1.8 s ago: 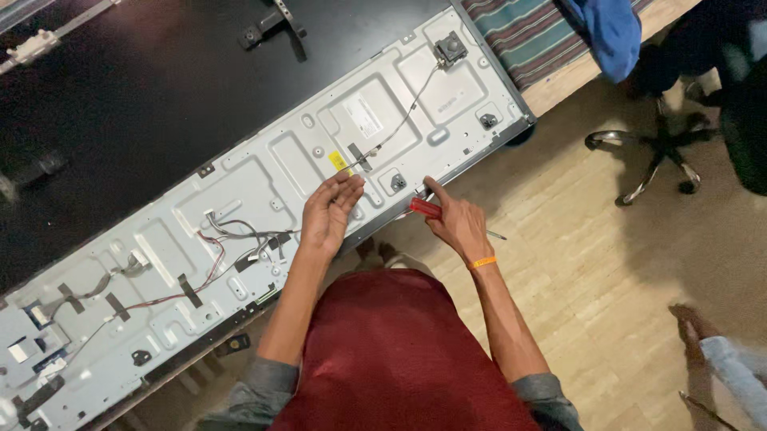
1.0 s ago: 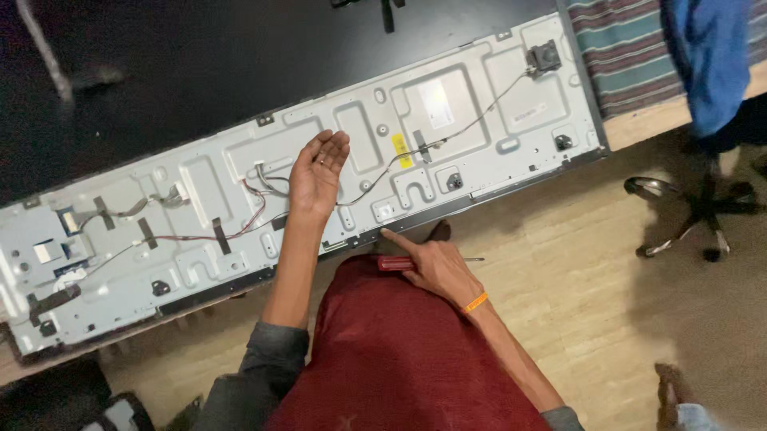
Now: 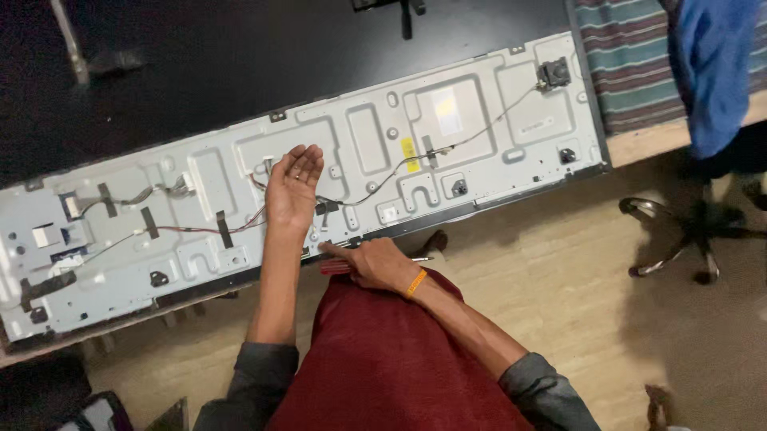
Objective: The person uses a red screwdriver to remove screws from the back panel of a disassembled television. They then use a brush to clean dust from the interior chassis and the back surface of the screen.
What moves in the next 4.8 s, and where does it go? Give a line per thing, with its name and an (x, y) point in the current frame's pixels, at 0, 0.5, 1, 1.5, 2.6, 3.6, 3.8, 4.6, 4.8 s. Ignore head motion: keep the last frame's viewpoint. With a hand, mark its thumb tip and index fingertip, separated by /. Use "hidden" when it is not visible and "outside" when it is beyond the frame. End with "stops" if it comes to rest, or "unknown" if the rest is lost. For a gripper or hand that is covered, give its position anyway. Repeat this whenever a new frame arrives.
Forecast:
red-handled screwdriver: (352, 266) (395, 259) (436, 268) (464, 186) hidden (424, 201) (442, 165) (409, 160) (384, 180)
small screws: (296, 177) (323, 173) (370, 186) hidden hidden (362, 229) (364, 226) (327, 220) hidden
left hand: (286, 157)/(303, 150) (315, 153)/(330, 149) (369, 164)/(385, 163) (408, 145)/(412, 143) (236, 244)/(247, 234) (351, 211)/(366, 205) (352, 205)/(368, 209) (307, 199)/(334, 189) (324, 196)/(333, 179)
right hand: (353, 275)/(322, 241) (388, 269)/(381, 241) (426, 275)/(423, 242) (441, 183)/(447, 160) (207, 232)/(194, 215) (412, 194)/(406, 185) (432, 168)/(436, 149) (403, 161)/(409, 138) (378, 182)/(386, 160)

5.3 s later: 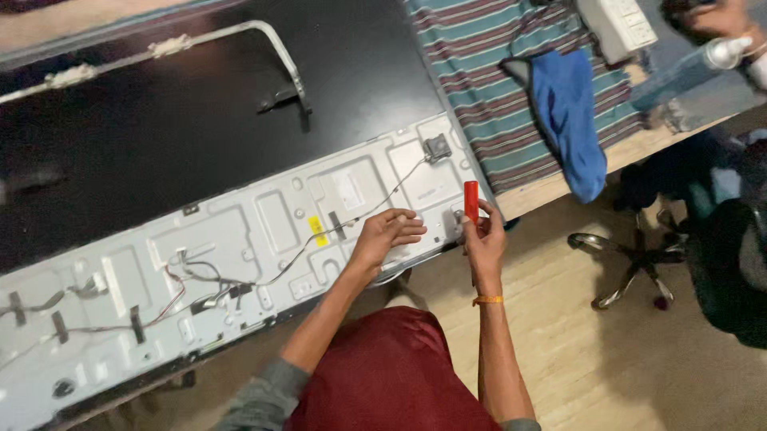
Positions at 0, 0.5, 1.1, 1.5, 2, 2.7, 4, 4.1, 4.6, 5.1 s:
red-handled screwdriver: (471, 218) (529, 163) (558, 108) (504, 146) hidden hidden hidden hidden hidden hidden
left hand: (401, 218)/(412, 218) (495, 126)/(493, 125) (457, 156)/(455, 155) (337, 249)/(337, 245) (202, 332)/(206, 328) outside outside outside outside outside
right hand: (464, 220)/(475, 202) (523, 163)/(533, 150) (553, 115)/(560, 116) (402, 241)/(419, 246) (293, 284)/(318, 283) (96, 346)/(102, 330) (113, 347)/(115, 336) (93, 329)/(97, 318) (32, 372)/(30, 367) outside

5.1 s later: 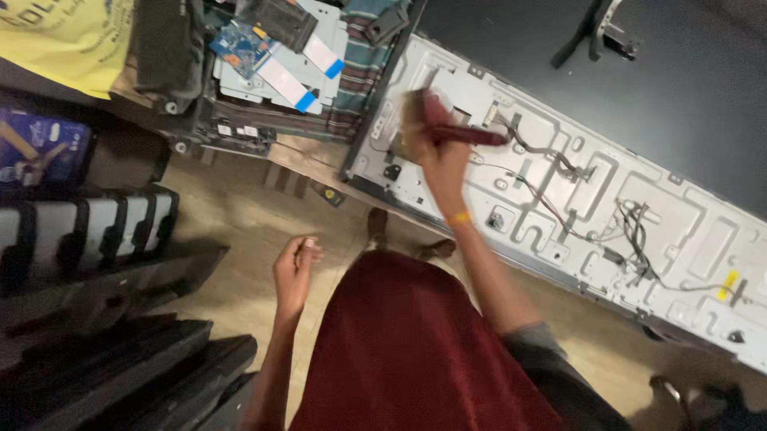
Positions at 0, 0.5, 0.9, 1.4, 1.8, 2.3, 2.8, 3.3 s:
paintbrush with dark red handle: (443, 129) outside (443, 25) (516, 57) (590, 115) (531, 181) (736, 187) (763, 215)
left hand: (307, 251)/(312, 246) (302, 258)/(307, 257) (301, 253)/(308, 252) (327, 222)/(333, 221) (332, 226)/(339, 225) (363, 219)/(368, 218) (461, 220)/(463, 209) (545, 141)/(538, 130)
right hand: (414, 135)/(411, 135) (458, 33)/(461, 10) (441, 48)/(448, 29) (485, 79)/(493, 75) (567, 123)/(576, 115) (579, 186)/(588, 169) (669, 169)/(684, 165) (643, 198)/(661, 178)

